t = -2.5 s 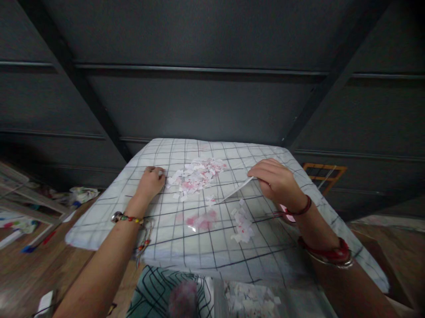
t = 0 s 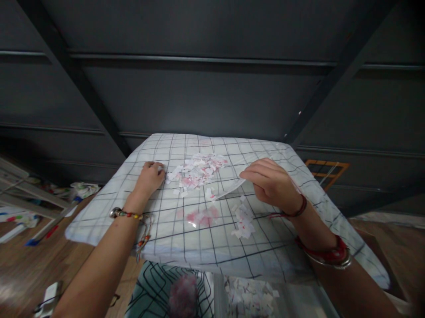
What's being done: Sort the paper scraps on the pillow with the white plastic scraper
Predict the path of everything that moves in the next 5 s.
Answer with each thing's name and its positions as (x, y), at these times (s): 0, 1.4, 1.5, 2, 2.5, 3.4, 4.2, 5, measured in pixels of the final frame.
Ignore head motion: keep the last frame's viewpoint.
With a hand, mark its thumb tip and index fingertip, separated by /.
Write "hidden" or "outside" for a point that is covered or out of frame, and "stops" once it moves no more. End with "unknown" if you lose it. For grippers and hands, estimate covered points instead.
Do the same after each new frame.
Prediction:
white plastic scraper: (232, 188) (235, 182) (236, 182) (231, 184) (236, 181) (245, 181) (240, 185) (237, 188)
right hand: (256, 177)/(240, 182) (257, 173)/(242, 177) (259, 173)/(243, 177) (257, 174)/(242, 179) (260, 172)/(246, 176) (266, 170)/(252, 175) (260, 176)/(245, 179) (258, 177)/(243, 182)

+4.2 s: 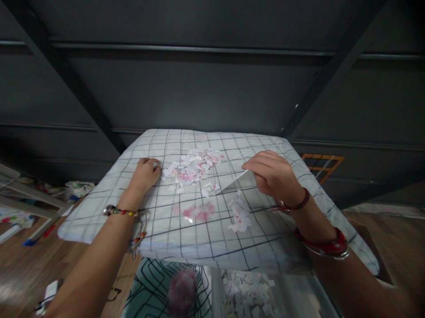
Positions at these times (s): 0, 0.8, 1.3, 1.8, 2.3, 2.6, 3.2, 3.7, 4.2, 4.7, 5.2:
white plastic scraper: (236, 179) (233, 183) (235, 181) (233, 182) (230, 183) (237, 178) (242, 171) (238, 171) (236, 177) (230, 175) (237, 173)
right hand: (256, 170)/(241, 173) (254, 172)/(239, 177) (257, 170)/(241, 174) (257, 171)/(242, 175) (254, 172)/(239, 178) (261, 167)/(245, 171) (264, 164)/(248, 165) (261, 164)/(245, 165) (260, 166)/(245, 171) (252, 166)/(234, 169) (258, 164)/(243, 169)

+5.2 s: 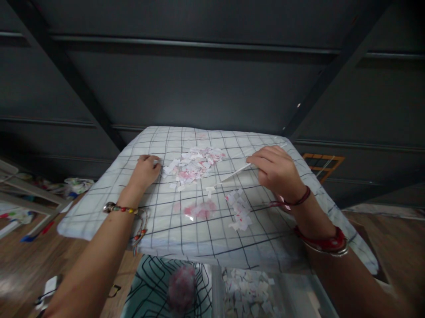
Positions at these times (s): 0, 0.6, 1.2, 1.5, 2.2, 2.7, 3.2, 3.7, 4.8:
left hand: (158, 164)/(160, 161) (157, 164)/(160, 160) (158, 164)/(161, 161) (158, 164)/(161, 161) (158, 164)/(161, 160) (173, 161)/(177, 153) (158, 160)/(159, 155) unknown

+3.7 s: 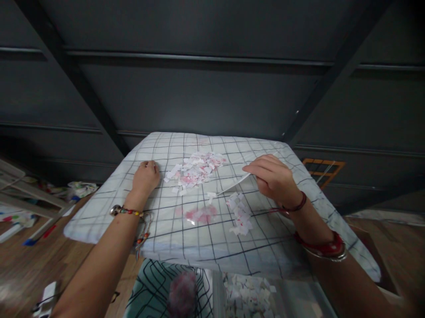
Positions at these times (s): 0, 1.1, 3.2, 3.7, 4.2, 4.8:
right hand: (259, 173)/(241, 175) (260, 170)/(244, 174) (257, 176)/(240, 182) (258, 174)/(239, 178) (259, 171)/(243, 177) (264, 175)/(249, 181)

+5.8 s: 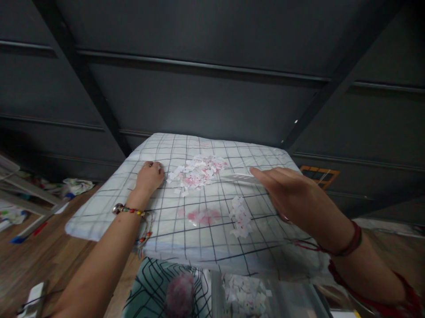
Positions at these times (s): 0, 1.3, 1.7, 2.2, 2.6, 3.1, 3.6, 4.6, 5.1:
white plastic scraper: (240, 180) (250, 235) (248, 232) (248, 231) (236, 231) (235, 229) (239, 227) (244, 202) (204, 182)
right hand: (271, 185)/(249, 175) (249, 196)/(247, 213) (255, 198)/(248, 207) (253, 197)/(246, 201) (244, 196)/(239, 205) (240, 193)/(236, 203) (247, 191)/(242, 199) (271, 193)/(256, 199) (229, 172)/(214, 176)

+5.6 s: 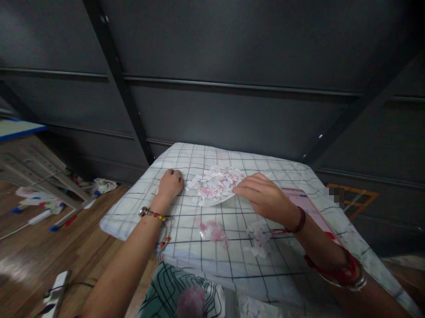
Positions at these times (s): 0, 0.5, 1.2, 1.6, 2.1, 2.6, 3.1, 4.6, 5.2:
white plastic scraper: (220, 199) (222, 197) (221, 198) (222, 197) (220, 203) (220, 199) (216, 202) (233, 195) (246, 201)
left hand: (180, 178)/(181, 174) (186, 177)/(182, 169) (204, 206)/(202, 174) (203, 186)/(197, 165) (193, 180)/(186, 170) stops
right hand: (247, 190)/(232, 197) (247, 192)/(233, 197) (244, 193)/(230, 198) (249, 192)/(233, 196) (246, 196)/(233, 202) (248, 194)/(232, 198) (229, 202)/(220, 201) (261, 186)/(244, 189) (268, 185)/(252, 194)

